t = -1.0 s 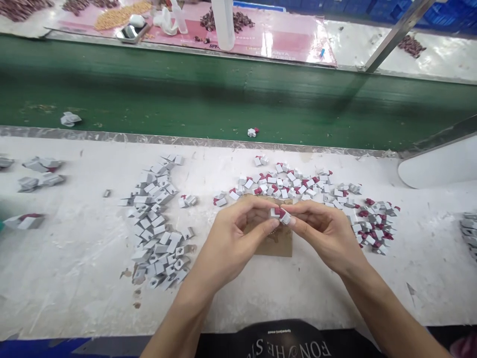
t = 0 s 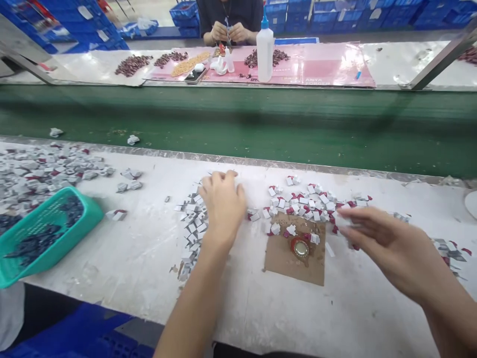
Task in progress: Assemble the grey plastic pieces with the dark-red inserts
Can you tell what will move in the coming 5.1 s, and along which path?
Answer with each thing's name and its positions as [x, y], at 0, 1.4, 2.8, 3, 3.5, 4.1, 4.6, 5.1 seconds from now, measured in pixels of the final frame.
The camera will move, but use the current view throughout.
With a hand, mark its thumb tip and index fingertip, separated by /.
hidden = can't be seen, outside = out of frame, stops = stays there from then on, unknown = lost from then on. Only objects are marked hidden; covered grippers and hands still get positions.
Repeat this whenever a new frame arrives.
grey piece with dark-red insert: [342, 219] [325, 256] [364, 244] [309, 170] [293, 151] [208, 157] stops
small grey plastic piece: hidden [258, 254] [342, 237] [305, 169] [288, 150] [203, 157] stops
left hand: [237, 185]/[238, 177] [254, 257]/[260, 247] [332, 233]/[331, 227] [293, 166]/[294, 165] [281, 154]/[277, 147] [286, 188]/[287, 183] [294, 192]/[288, 181] [289, 193]/[284, 181]
right hand: [339, 224]/[335, 217] [322, 257]/[314, 246] [333, 234]/[325, 225] [345, 218]/[338, 206] [356, 225]/[352, 212] [337, 224]/[332, 209] [340, 223]/[336, 209] [341, 227]/[332, 212]

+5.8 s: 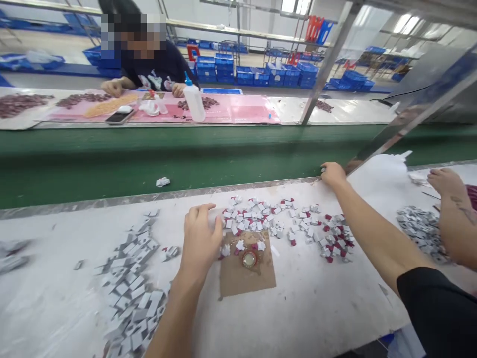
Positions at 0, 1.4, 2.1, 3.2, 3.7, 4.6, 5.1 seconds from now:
grey piece with dark-red insert: [323, 169] [288, 262] [275, 256] [254, 252] [250, 249] [250, 212] [243, 173]
small grey plastic piece: hidden hidden [195, 260] [231, 255] [241, 250] [246, 214] [240, 173]
left hand: [217, 214]/[217, 206] [158, 261]/[160, 245] [193, 270]/[189, 271] [244, 258]/[242, 252] [255, 252]/[255, 246] [248, 217]/[251, 215] [233, 173]/[232, 175]
right hand: [311, 165]/[317, 159] [294, 268]/[291, 259] [284, 262]/[279, 255] [267, 254]/[263, 247] [263, 249]/[261, 244] [278, 241]/[272, 232] [314, 186]/[307, 180]

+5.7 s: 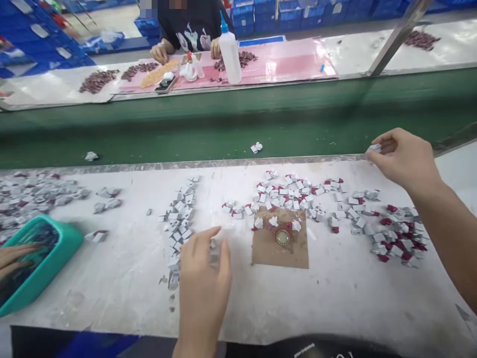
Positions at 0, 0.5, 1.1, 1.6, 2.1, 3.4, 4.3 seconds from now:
grey piece with dark-red insert: [374, 148] [320, 251] [322, 248] [303, 244] [288, 243] [310, 230] [278, 144]
small grey plastic piece: hidden [217, 241] [232, 242] [253, 238] [269, 237] [298, 229] [273, 147]
grey piece with dark-red insert: hidden hidden hidden hidden hidden [407, 144] [358, 137]
left hand: [224, 239]/[223, 230] [220, 244]/[222, 237] [234, 247]/[236, 238] [255, 246]/[250, 239] [270, 243]/[270, 236] [300, 232]/[309, 235] [277, 154]/[278, 145]
right hand: [359, 147]/[366, 148] [322, 252]/[319, 248] [331, 252]/[317, 242] [310, 246]/[304, 239] [299, 241]/[285, 238] [312, 231]/[299, 226] [346, 140]/[352, 135]

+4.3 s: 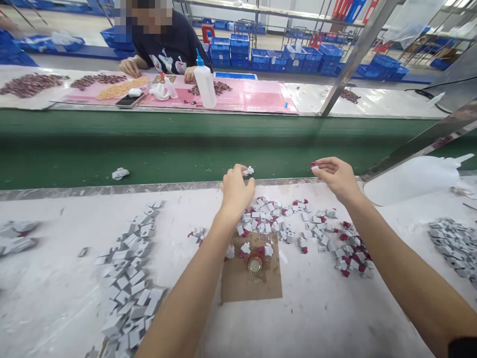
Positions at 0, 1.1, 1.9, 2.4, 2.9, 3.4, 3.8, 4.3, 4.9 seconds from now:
grey piece with dark-red insert: [250, 170] [82, 192] stops
small grey plastic piece: [245, 172] [75, 193] stops
grey piece with dark-red insert: [315, 167] [264, 296] [266, 290] [263, 292] [259, 301] [262, 297] [269, 303] [278, 306] [293, 310]
small grey plastic piece: hidden hidden [210, 299] [211, 301] [237, 293] [245, 291] [251, 290] [265, 293] [281, 303]
left hand: [249, 179]/[250, 171] [214, 303]/[212, 297] [210, 301]/[213, 293] [213, 300]/[218, 292] [243, 286]/[246, 273] [251, 285]/[249, 278] [258, 279]/[256, 272] [270, 281]/[269, 273] [275, 293]/[283, 292]
right hand: [307, 167]/[311, 164] [286, 291]/[273, 281] [279, 285]/[272, 278] [274, 276]/[268, 269] [268, 279]/[265, 269] [272, 277]/[262, 270] [275, 281]/[270, 273] [277, 286]/[273, 275] [287, 295]/[281, 291]

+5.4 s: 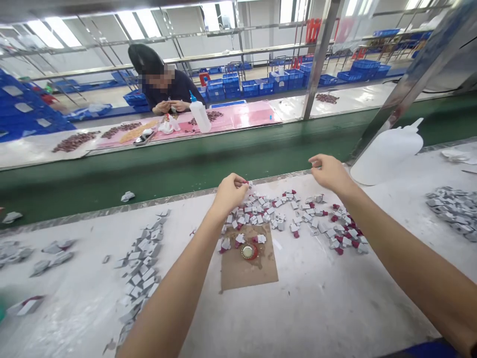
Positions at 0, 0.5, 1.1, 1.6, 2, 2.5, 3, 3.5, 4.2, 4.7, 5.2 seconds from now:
grey piece with dark-red insert: [246, 185] [251, 169] [175, 200] stops
small grey plastic piece: [241, 185] [203, 190] [138, 198] stops
grey piece with dark-red insert: [300, 168] [293, 163] [273, 223] [283, 257] [276, 271] [271, 257] [251, 257] [252, 258] [259, 256] [259, 263] [258, 243]
small grey plastic piece: hidden hidden hidden hidden [170, 326] [217, 312] [230, 318] [231, 327] [251, 258] [253, 262] [251, 247]
left hand: [248, 185]/[246, 184] [251, 167]/[244, 166] [271, 208]/[273, 217] [200, 310]/[196, 296] [168, 326]/[170, 318] [211, 322]/[217, 319] [223, 326]/[226, 316] [228, 331]/[233, 326] [258, 260]/[256, 252] [260, 264]/[259, 256] [253, 245]/[256, 240]
right hand: [304, 170]/[303, 164] [284, 162]/[287, 159] [274, 217]/[273, 216] [290, 256]/[290, 246] [286, 272]/[282, 265] [283, 255]/[277, 253] [265, 253]/[255, 250] [264, 254]/[250, 254] [265, 255]/[258, 248] [262, 261]/[252, 259] [274, 220]/[263, 211]

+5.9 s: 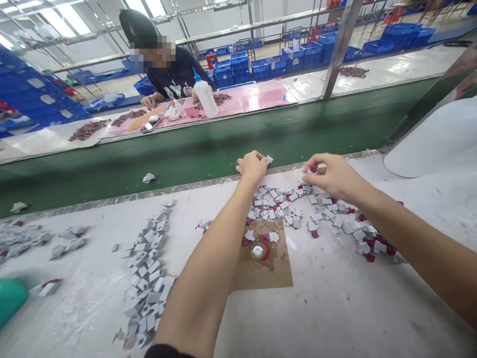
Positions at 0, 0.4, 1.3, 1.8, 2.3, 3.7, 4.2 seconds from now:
grey piece with dark-red insert: [268, 159] [262, 163] [234, 179] stops
grey piece with dark-red insert: [309, 172] [292, 238] [272, 272] [261, 273] [257, 268] [269, 283] [271, 295]
small grey plastic piece: hidden hidden [225, 288] [246, 284] hidden [262, 263] [266, 268]
left hand: [268, 161]/[263, 160] [249, 161]/[253, 152] [222, 293]/[223, 283] [244, 293]/[246, 282] [255, 308]/[263, 309] [270, 266]/[267, 258] [274, 269]/[275, 260]
right hand: [299, 177]/[303, 176] [296, 233]/[287, 228] [288, 257]/[277, 257] [277, 262]/[268, 259] [275, 256]/[265, 248] [281, 262]/[273, 247] [277, 270]/[268, 264]

